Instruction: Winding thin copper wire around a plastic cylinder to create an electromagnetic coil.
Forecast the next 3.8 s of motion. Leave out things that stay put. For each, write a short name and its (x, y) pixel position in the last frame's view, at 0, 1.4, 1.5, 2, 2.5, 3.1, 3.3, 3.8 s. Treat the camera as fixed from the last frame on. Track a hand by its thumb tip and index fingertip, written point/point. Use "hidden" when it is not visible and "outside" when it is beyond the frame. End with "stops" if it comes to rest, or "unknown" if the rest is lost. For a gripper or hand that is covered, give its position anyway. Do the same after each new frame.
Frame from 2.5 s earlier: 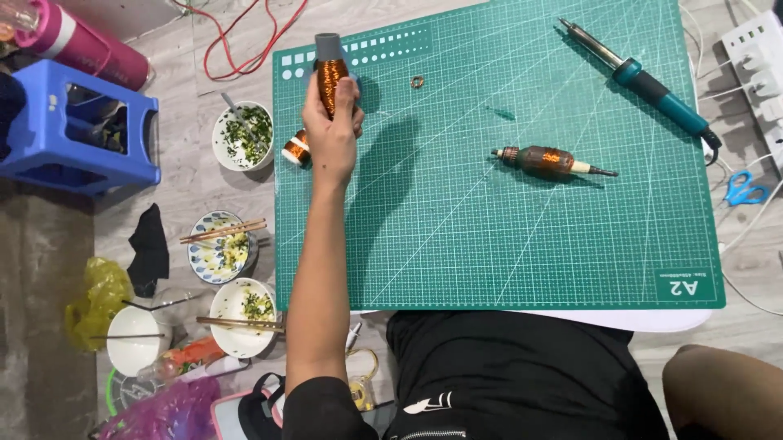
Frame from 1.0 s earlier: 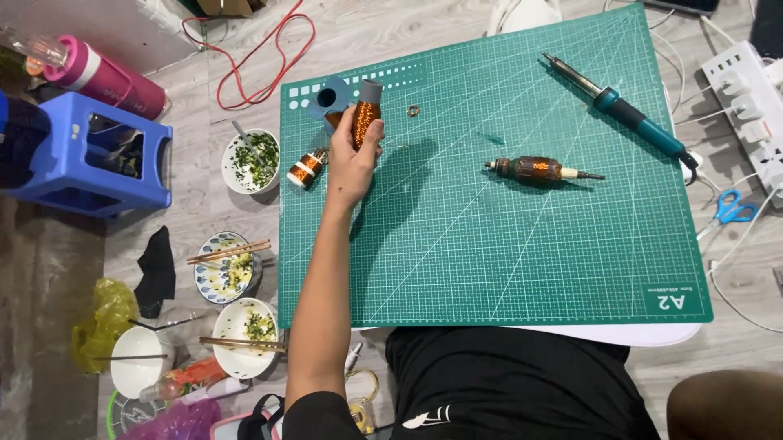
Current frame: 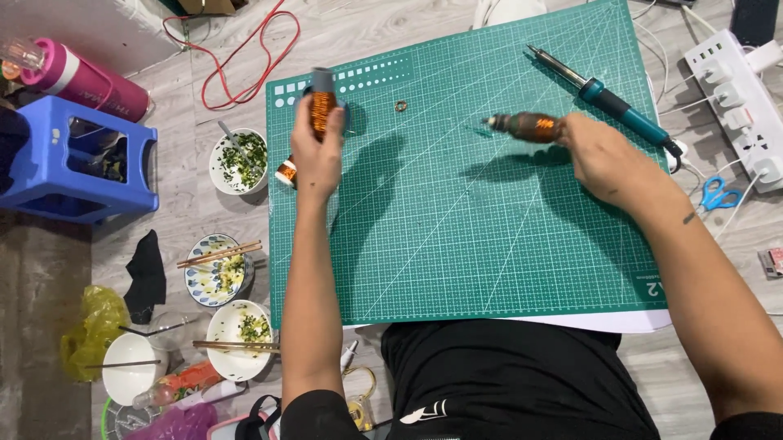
gray plastic tube wound with copper wire: (323, 110) (429, 124) (433, 124) (445, 142) (468, 164) (475, 165) (458, 140) (456, 165)
left hand: (337, 106)/(328, 94) (452, 143)/(443, 100) (457, 136)/(450, 98) (450, 146)/(463, 120) (472, 182)/(480, 147) (469, 182)/(456, 145) (456, 155)/(446, 121) (460, 180)/(456, 148)
right hand: (568, 147)/(566, 136) (457, 175)/(454, 141) (455, 173)/(449, 151) (482, 144)/(471, 143) (497, 142)/(485, 132) (494, 151)/(475, 151) (483, 162)/(487, 172) (481, 160)/(472, 156)

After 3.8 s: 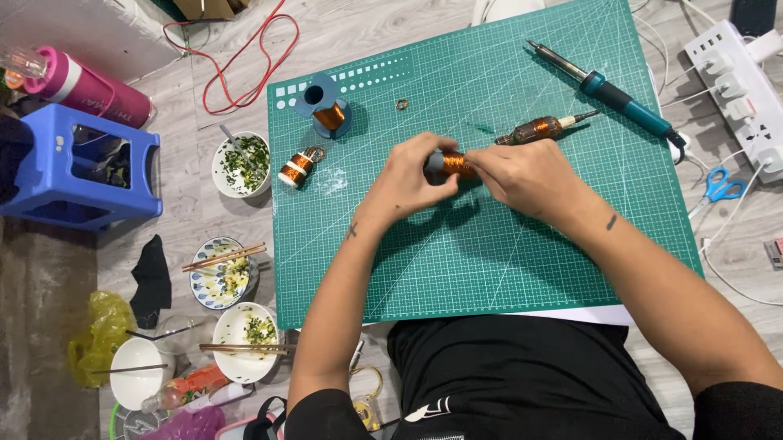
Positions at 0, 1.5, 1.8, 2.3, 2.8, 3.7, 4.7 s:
gray plastic tube wound with copper wire: (454, 164) (486, 185) (450, 141) (444, 156) (436, 175) (437, 149) (421, 133)
left hand: (458, 179)/(454, 146) (481, 205)/(479, 138) (458, 154)/(449, 122) (444, 178)/(436, 144) (445, 193)/(445, 143) (443, 164)/(436, 135) (417, 158)/(410, 123)
right hand: (479, 158)/(469, 155) (498, 134)/(485, 120) (481, 157)/(475, 158) (473, 145)/(466, 146) (472, 144)/(463, 141) (468, 143)/(461, 143) (448, 163)/(440, 158)

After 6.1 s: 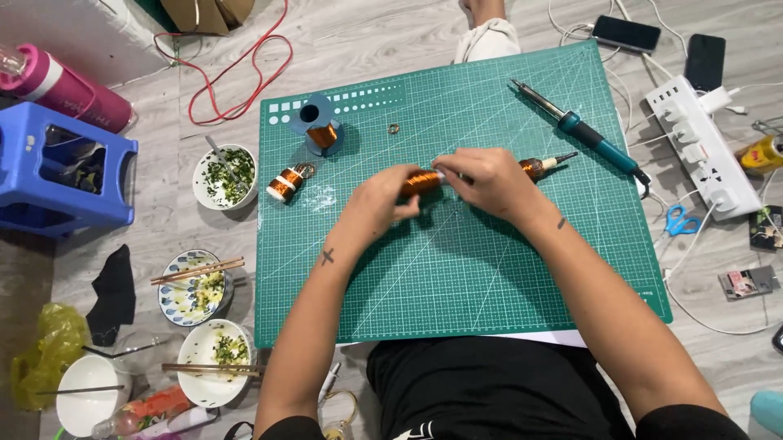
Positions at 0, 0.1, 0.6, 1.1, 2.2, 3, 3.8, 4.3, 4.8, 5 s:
gray plastic tube wound with copper wire: (418, 182) (427, 195) (404, 175) (380, 153) (398, 162) (406, 164) (407, 164) (402, 160) stops
left hand: (416, 196)/(418, 166) (427, 211)/(430, 177) (425, 182)/(421, 163) (388, 151)/(399, 150) (398, 163)/(417, 159) (412, 167)/(419, 158) (410, 163)/(420, 161) (407, 160)/(415, 157) (402, 156)/(411, 156) (398, 153)/(408, 156)
right hand: (443, 166)/(433, 160) (444, 162)/(437, 160) (465, 143)/(452, 159) (464, 146)/(451, 156) (454, 192)/(428, 168) (455, 147)/(449, 165) (457, 152)/(464, 179) (461, 145)/(451, 123) (461, 166)/(479, 183) (464, 144)/(469, 176)

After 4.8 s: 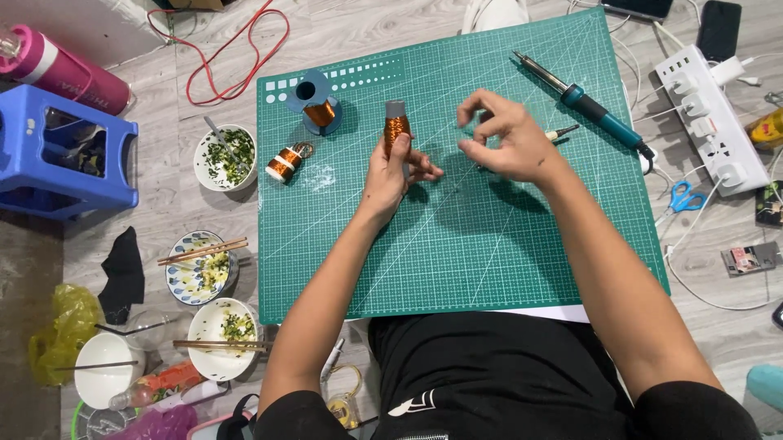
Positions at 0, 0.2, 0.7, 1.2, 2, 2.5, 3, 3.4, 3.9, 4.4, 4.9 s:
gray plastic tube wound with copper wire: (396, 136) (395, 137) (377, 127) (418, 176) (416, 196) (408, 155) (407, 155) (410, 141) (418, 150) (436, 168) (444, 174)
motor armature with copper windings: (531, 142) (531, 142) (531, 142) (531, 142) (530, 148) (524, 150) (523, 155) (523, 155) (523, 155) (523, 155) (522, 170)
left hand: (399, 134)/(409, 135) (396, 132)/(407, 135) (391, 127)/(390, 135) (428, 198)/(407, 174) (400, 195)/(400, 183) (387, 164)/(390, 153) (425, 177)/(413, 148) (418, 151)/(419, 149) (429, 162)/(419, 143) (436, 184)/(432, 149) (445, 190)/(450, 151)
right hand: (461, 142)/(481, 160) (464, 119)/(470, 153) (439, 153)/(431, 158) (440, 161)/(433, 166) (431, 178)/(424, 184) (432, 178)/(424, 180) (446, 163)/(444, 165) (442, 165)/(435, 164) (444, 156)/(438, 155) (449, 147)/(446, 146) (456, 145)/(460, 144)

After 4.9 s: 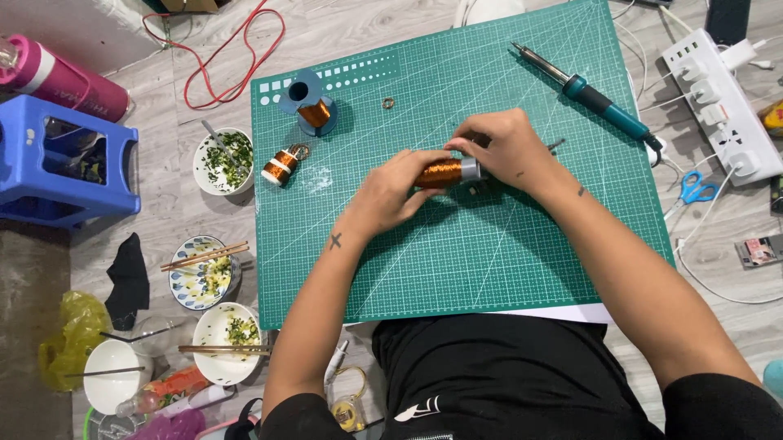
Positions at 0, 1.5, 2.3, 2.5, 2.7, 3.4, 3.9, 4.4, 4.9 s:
gray plastic tube wound with copper wire: (440, 172) (258, 119) (361, 140) (370, 132) (380, 136) (414, 173) (427, 186) (411, 169) (399, 142)
motor armature with copper windings: (519, 167) (522, 123) (525, 135) stops
left hand: (442, 189)/(445, 148) (273, 119)/(264, 102) (379, 157)/(358, 111) (386, 146)/(370, 107) (395, 153)/(381, 118) (419, 193)/(427, 149) (422, 204)/(431, 168) (420, 190)/(429, 151) (411, 155)/(402, 124)
right hand: (452, 142)/(456, 141) (552, 114)/(549, 110) (423, 172)/(402, 130) (416, 177)/(395, 162) (426, 186)/(417, 188) (451, 183)/(440, 186) (454, 162)/(448, 162) (450, 187)/(442, 189) (447, 190)/(435, 190)

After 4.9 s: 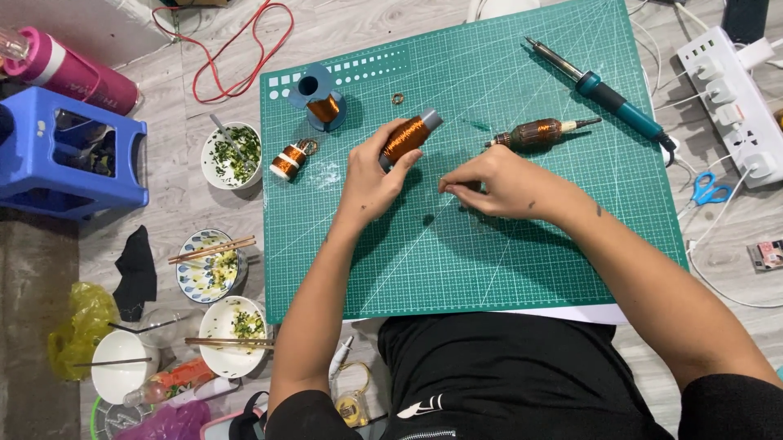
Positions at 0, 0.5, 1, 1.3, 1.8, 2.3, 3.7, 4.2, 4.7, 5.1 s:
gray plastic tube wound with copper wire: (407, 138) (450, 190) (406, 163) (398, 130) (437, 191) (418, 157) (365, 120) (330, 113) (149, 125) (15, 203)
left hand: (419, 151)/(410, 121) (443, 204)/(452, 172) (411, 174)/(420, 143) (406, 134)/(405, 120) (435, 208)/(448, 147) (425, 175)/(432, 141) (365, 117)/(377, 109) (332, 109)/(339, 101) (150, 123)/(155, 104) outside
right hand: (455, 187)/(443, 187) (468, 141)/(461, 143) (458, 176)/(445, 179) (451, 174)/(446, 172) (475, 140)/(461, 147) (455, 172)/(453, 171) (465, 137)/(462, 137) (498, 108)/(491, 108) (608, 106)/(612, 95) (703, 103)/(713, 93)

